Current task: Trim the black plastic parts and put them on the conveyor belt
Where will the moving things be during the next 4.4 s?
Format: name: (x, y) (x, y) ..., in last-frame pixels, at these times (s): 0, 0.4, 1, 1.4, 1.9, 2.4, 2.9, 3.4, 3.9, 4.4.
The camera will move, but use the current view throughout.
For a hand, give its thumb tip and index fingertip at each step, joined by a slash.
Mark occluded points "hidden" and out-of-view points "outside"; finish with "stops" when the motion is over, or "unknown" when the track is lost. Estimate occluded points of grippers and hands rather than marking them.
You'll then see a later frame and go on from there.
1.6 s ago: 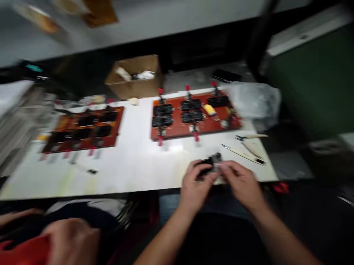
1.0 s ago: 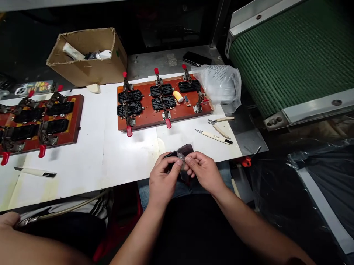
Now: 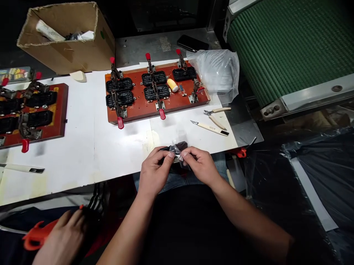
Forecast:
black plastic part: (176, 150) (173, 151) (172, 152) (173, 151) (165, 145) (164, 149) (159, 162) (175, 151) (175, 146) (184, 155)
small clear plastic bag: (179, 152) (180, 149) (178, 152) (179, 151) (174, 147) (171, 152) (166, 147) (175, 147) (175, 146) (178, 155)
left hand: (174, 154)/(175, 158) (171, 156)/(172, 159) (173, 156)/(173, 161) (174, 157)/(173, 159) (168, 151)/(167, 156) (171, 155)/(168, 153) (158, 164)/(149, 155) (169, 167)/(167, 161) (170, 161)/(167, 155) (173, 166)/(161, 147)
right hand: (182, 153)/(181, 158) (186, 153)/(184, 148) (186, 152)/(183, 150) (187, 152)/(186, 148) (186, 152)/(183, 149) (184, 153)/(183, 151) (174, 158)/(169, 155) (172, 168)/(160, 161) (179, 165)/(168, 155) (191, 152)/(179, 170)

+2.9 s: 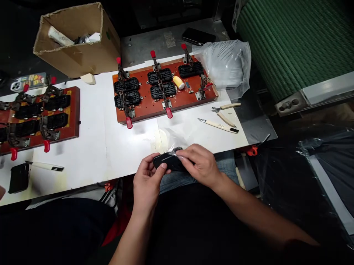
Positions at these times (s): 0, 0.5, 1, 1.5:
black plastic part: (168, 161) (183, 150) (183, 145) (192, 154)
small clear plastic bag: (174, 146) (182, 146) (183, 145) (186, 154)
left hand: (166, 163)/(157, 154) (177, 166)/(175, 159) (178, 160)/(175, 154) (182, 165)/(169, 146)
right hand: (183, 157)/(177, 154) (181, 167)/(169, 161) (188, 164)/(176, 155) (200, 151)/(188, 168)

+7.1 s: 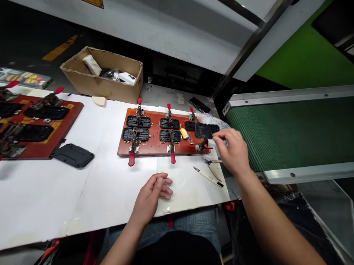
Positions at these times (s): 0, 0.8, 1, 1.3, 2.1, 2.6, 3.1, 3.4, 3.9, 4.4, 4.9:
black plastic part: (207, 131) (194, 137) (195, 137) (195, 136) (195, 136) (195, 136) (195, 136) (194, 134) (199, 120) (191, 135) (193, 134)
left hand: (163, 177)/(167, 177) (164, 181)/(167, 180) (163, 181)/(166, 180) (163, 181)/(166, 179) (166, 182)/(166, 181) (168, 183)/(167, 184) (167, 185)/(168, 185) (167, 185)/(169, 185) (166, 184)/(168, 184) stops
right hand: (213, 139)/(210, 140) (204, 141)/(199, 140) (206, 142)/(200, 139) (218, 133)/(214, 131) (188, 146)/(189, 150) (188, 150)/(189, 153) (197, 134)/(193, 135) (192, 128)/(189, 126) (202, 116)/(199, 110) (200, 131)/(202, 131) (201, 136)/(203, 135)

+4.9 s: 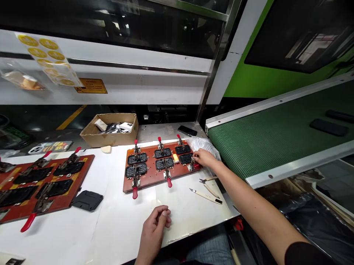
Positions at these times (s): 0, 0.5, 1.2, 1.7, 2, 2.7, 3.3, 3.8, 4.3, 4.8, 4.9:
black plastic part: (183, 149) (183, 149) (183, 149) (183, 149) (183, 149) (183, 149) (183, 149) (180, 169) (176, 226) (169, 244) (164, 252)
cream-handled cutting pliers: (207, 184) (207, 184) (207, 184) (207, 184) (207, 184) hidden hidden hidden (208, 181) (194, 236) (185, 252)
red-handled toggle clamp: (193, 165) (193, 165) (193, 167) (193, 168) (191, 172) (192, 176) stops
left hand: (166, 211)/(167, 210) (166, 211)/(168, 211) (147, 204)/(139, 200) (136, 187)/(132, 185) (126, 188)/(127, 188) (95, 208)/(93, 207) (154, 212)/(154, 210) (156, 209)/(154, 197) (181, 234)/(166, 206) (168, 253)/(159, 215) (160, 262)/(152, 218)
right hand: (192, 158)/(195, 157) (186, 174)/(187, 178) (183, 168)/(182, 170) (193, 174)/(193, 173) (193, 180)/(193, 179) (175, 141)/(177, 145) (183, 142)/(186, 143) (181, 174)/(181, 175) (213, 191)/(210, 176) (200, 251)/(185, 226) outside/(177, 241)

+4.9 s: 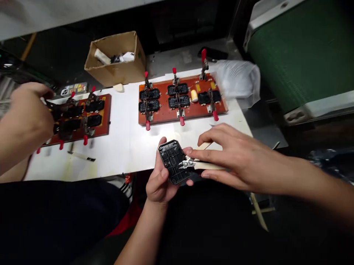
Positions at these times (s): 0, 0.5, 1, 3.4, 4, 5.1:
black plastic part: (176, 162) (161, 175) (171, 169) (188, 163) (190, 159) (206, 165)
cream-handled cutting pliers: (196, 163) (172, 174) (190, 167) (241, 120) stops
cream-handled craft knife: hidden hidden hidden (212, 156) (203, 163) (227, 140)
left hand: (171, 167)/(164, 139) (155, 183)/(151, 151) (168, 172)/(163, 147) (198, 174)/(190, 151) (196, 167)/(193, 147) (213, 174)/(211, 153)
right hand: (205, 174)/(188, 155) (174, 185)/(168, 176) (188, 175)/(195, 172) (211, 162)/(203, 152) (206, 168)/(195, 160) (221, 143)/(216, 141)

